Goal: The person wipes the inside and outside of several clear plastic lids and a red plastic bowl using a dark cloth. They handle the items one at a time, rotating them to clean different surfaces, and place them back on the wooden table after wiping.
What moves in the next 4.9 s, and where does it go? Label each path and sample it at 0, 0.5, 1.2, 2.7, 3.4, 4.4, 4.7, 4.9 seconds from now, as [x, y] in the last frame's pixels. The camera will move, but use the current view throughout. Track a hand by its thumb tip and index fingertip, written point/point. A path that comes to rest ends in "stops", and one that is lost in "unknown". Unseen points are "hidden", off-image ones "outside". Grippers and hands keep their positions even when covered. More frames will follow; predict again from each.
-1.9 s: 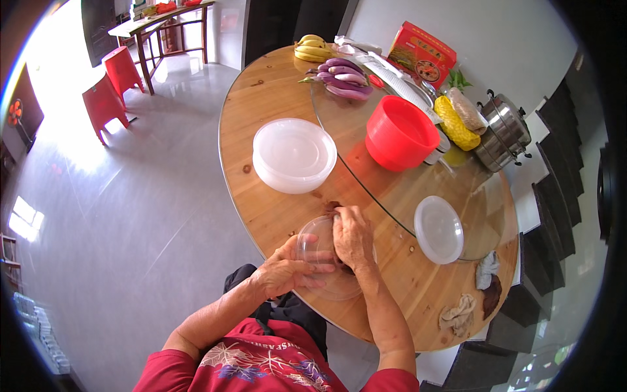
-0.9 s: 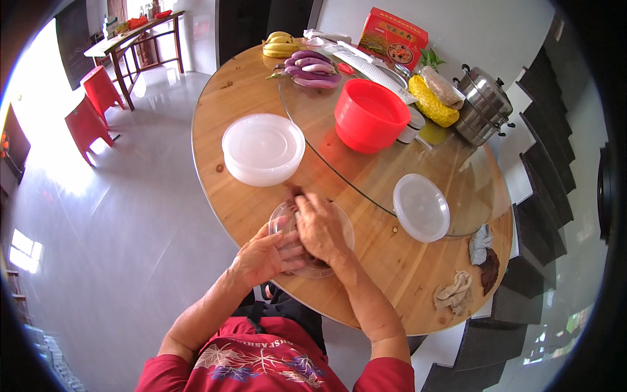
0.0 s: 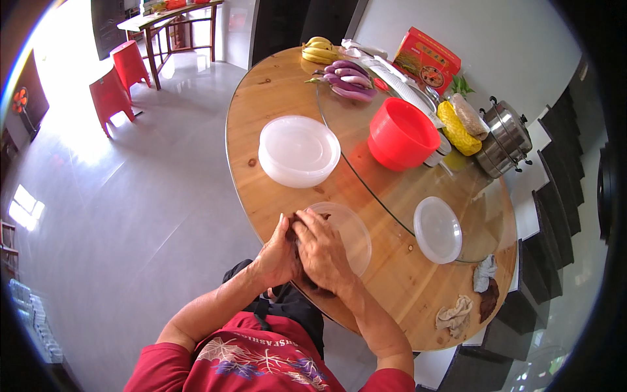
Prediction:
clear plastic lid: [331, 245] [332, 246] [359, 247] [331, 239] stops
dark brown wiping cloth: [305, 250] [306, 241] [392, 268] [350, 220] [304, 242] [348, 247] [339, 247] [322, 273]
left hand: [282, 213]/[319, 219] [300, 229]/[313, 219] [323, 252]/[313, 203] [308, 224]/[308, 209] [296, 209]/[309, 209] [304, 225]/[305, 211] [300, 224]/[302, 208] [300, 224]/[303, 206]
right hand: [301, 241]/[296, 222] [303, 253]/[306, 226] [395, 266]/[400, 245] [350, 221]/[354, 218] [314, 244]/[308, 227] [352, 255]/[355, 250] [346, 257]/[344, 254] [331, 281]/[324, 270]

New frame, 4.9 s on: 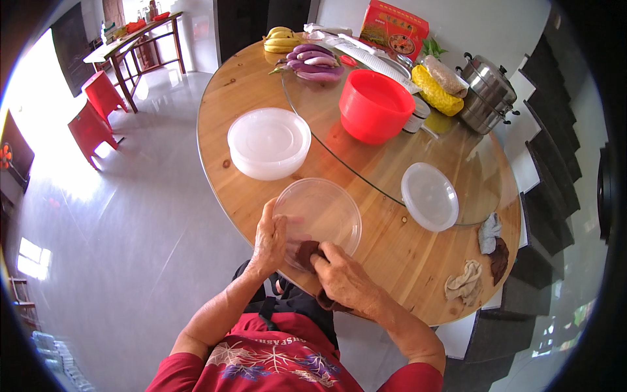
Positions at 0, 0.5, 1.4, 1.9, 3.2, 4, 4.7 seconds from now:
dark brown wiping cloth: [313, 263] [313, 223] [337, 216] [286, 238] [304, 207] [308, 244] [329, 231]
left hand: [283, 216]/[284, 198] [283, 211]/[287, 200] [285, 207]/[289, 195] [275, 199]/[300, 204] [286, 199]/[298, 188] [296, 200]/[306, 196] [290, 211]/[294, 200]
right hand: [324, 268]/[315, 259] [306, 216]/[305, 193] [345, 204]/[347, 184] [289, 250]/[280, 224] [304, 211]/[303, 187] [315, 249]/[297, 228] [333, 246]/[327, 224]

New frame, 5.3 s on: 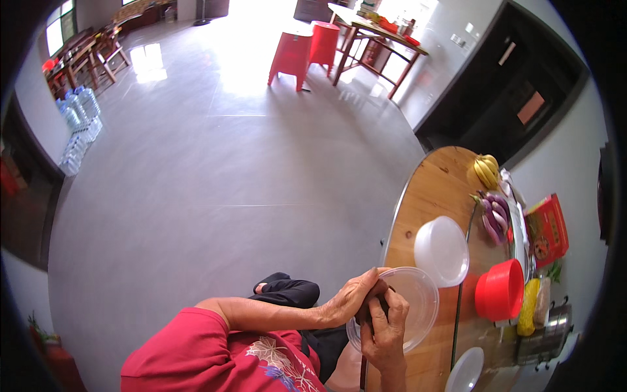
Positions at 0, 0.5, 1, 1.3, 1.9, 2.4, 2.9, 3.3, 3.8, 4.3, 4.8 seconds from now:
clear plastic lid: [394, 310] [373, 278] [365, 282] [370, 288] [393, 293] [440, 261] [456, 245] [437, 248] [455, 253] stops
dark brown wiping cloth: [374, 301] [351, 267] [384, 263] [394, 267] [367, 299] [371, 327] [376, 324] [375, 325] [384, 332] [392, 352] [390, 355]
left hand: [375, 269]/[391, 275] [332, 262]/[340, 243] [327, 265]/[337, 246] [333, 266]/[343, 248] [358, 278]/[365, 259] [411, 228]/[417, 217] [441, 209]/[439, 207] [428, 212]/[429, 205] [443, 206]/[443, 189] [461, 354]/[462, 339] [460, 347]/[460, 339]
right hand: [370, 317]/[373, 294] [342, 291]/[345, 265] [375, 282]/[388, 261] [378, 288]/[399, 266] [356, 319]/[370, 298] [364, 341]/[376, 324] [367, 337]/[383, 324] [364, 339]/[382, 325] [374, 347]/[389, 333] [382, 362]/[398, 347] [381, 362]/[400, 347]

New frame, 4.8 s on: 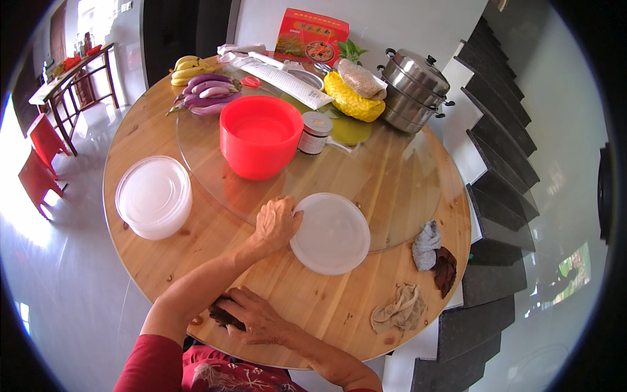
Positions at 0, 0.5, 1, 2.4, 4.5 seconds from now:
dark brown wiping cloth: [225, 314] [223, 310] [223, 310] [224, 309] [258, 317]
clear plastic lid: [329, 233] [318, 226] [315, 229] [287, 225] [281, 241]
small stack of clear plastic lids: [329, 235] [318, 228] [315, 231] [287, 234] [284, 240]
left hand: [301, 214]/[289, 211] [291, 205]/[281, 200] [288, 207]/[272, 208] [249, 212]/[234, 211] [241, 211]/[238, 198]
right hand: [232, 324]/[218, 302] [233, 324]/[219, 303] [232, 326]/[220, 302] [233, 325]/[220, 301] [255, 322]/[253, 306]

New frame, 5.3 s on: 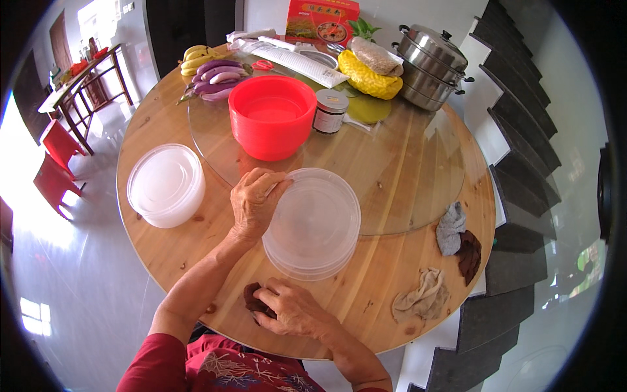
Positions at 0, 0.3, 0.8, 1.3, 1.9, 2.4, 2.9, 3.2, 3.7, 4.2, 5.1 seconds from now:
dark brown wiping cloth: [259, 300] [257, 299] [270, 306] [270, 306] [293, 245] [227, 216] [213, 221] [221, 196] [237, 209] [252, 196] [245, 228]
clear plastic lid: [311, 219] [314, 217] [326, 211] [264, 206] [261, 225] [263, 236] [265, 234] [264, 235] [258, 234] [255, 230] [248, 224]
left hand: [287, 182]/[282, 177] [291, 180]/[283, 175] [288, 178]/[281, 174] [226, 198]/[237, 193] [221, 221]/[229, 200] [208, 223]/[230, 203] [199, 222]/[223, 201] [204, 220]/[229, 203] [203, 219]/[232, 204] [216, 222]/[226, 199] [208, 219]/[215, 194]
right hand: [257, 313]/[258, 295] [257, 310]/[256, 285] [359, 240]/[363, 232] [304, 280]/[311, 255] [310, 253]/[306, 228] [241, 228]/[232, 209] [221, 233]/[216, 211] [229, 214]/[225, 192] [244, 225]/[237, 206] [256, 208]/[254, 190] [257, 239]/[249, 216]

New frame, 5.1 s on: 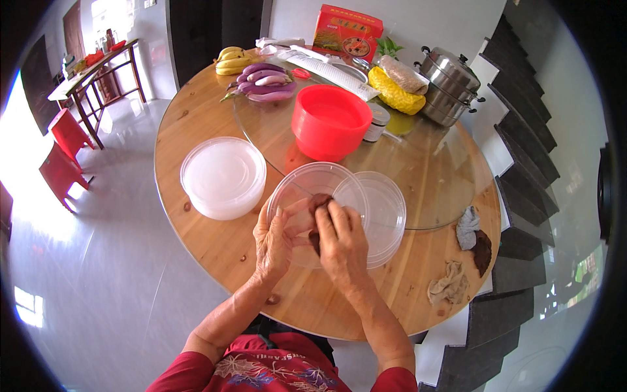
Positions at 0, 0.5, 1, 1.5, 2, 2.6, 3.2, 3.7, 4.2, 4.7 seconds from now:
dark brown wiping cloth: [318, 218] [317, 199] [290, 216] [353, 194] [308, 193] [375, 210] [301, 223] [369, 208] [294, 212] [370, 216]
clear plastic lid: [318, 215] [327, 222] [332, 233] [327, 228] [332, 233] [336, 224] [337, 245] [341, 242] [336, 244] [331, 228]
left hand: [282, 209]/[282, 187] [277, 206]/[299, 192] [267, 207]/[303, 205] [295, 211]/[303, 196] [301, 219]/[306, 200] [307, 226]/[311, 204] [315, 249]/[321, 230] [316, 232]/[327, 213] [310, 231]/[317, 214] [305, 224]/[313, 205]
right hand: [326, 229]/[324, 207] [321, 211]/[318, 187] [293, 230]/[288, 210] [353, 196]/[357, 175] [318, 203]/[315, 181] [372, 201]/[373, 186] [311, 232]/[309, 212] [367, 209]/[369, 185] [308, 222]/[300, 202] [367, 215]/[380, 195]

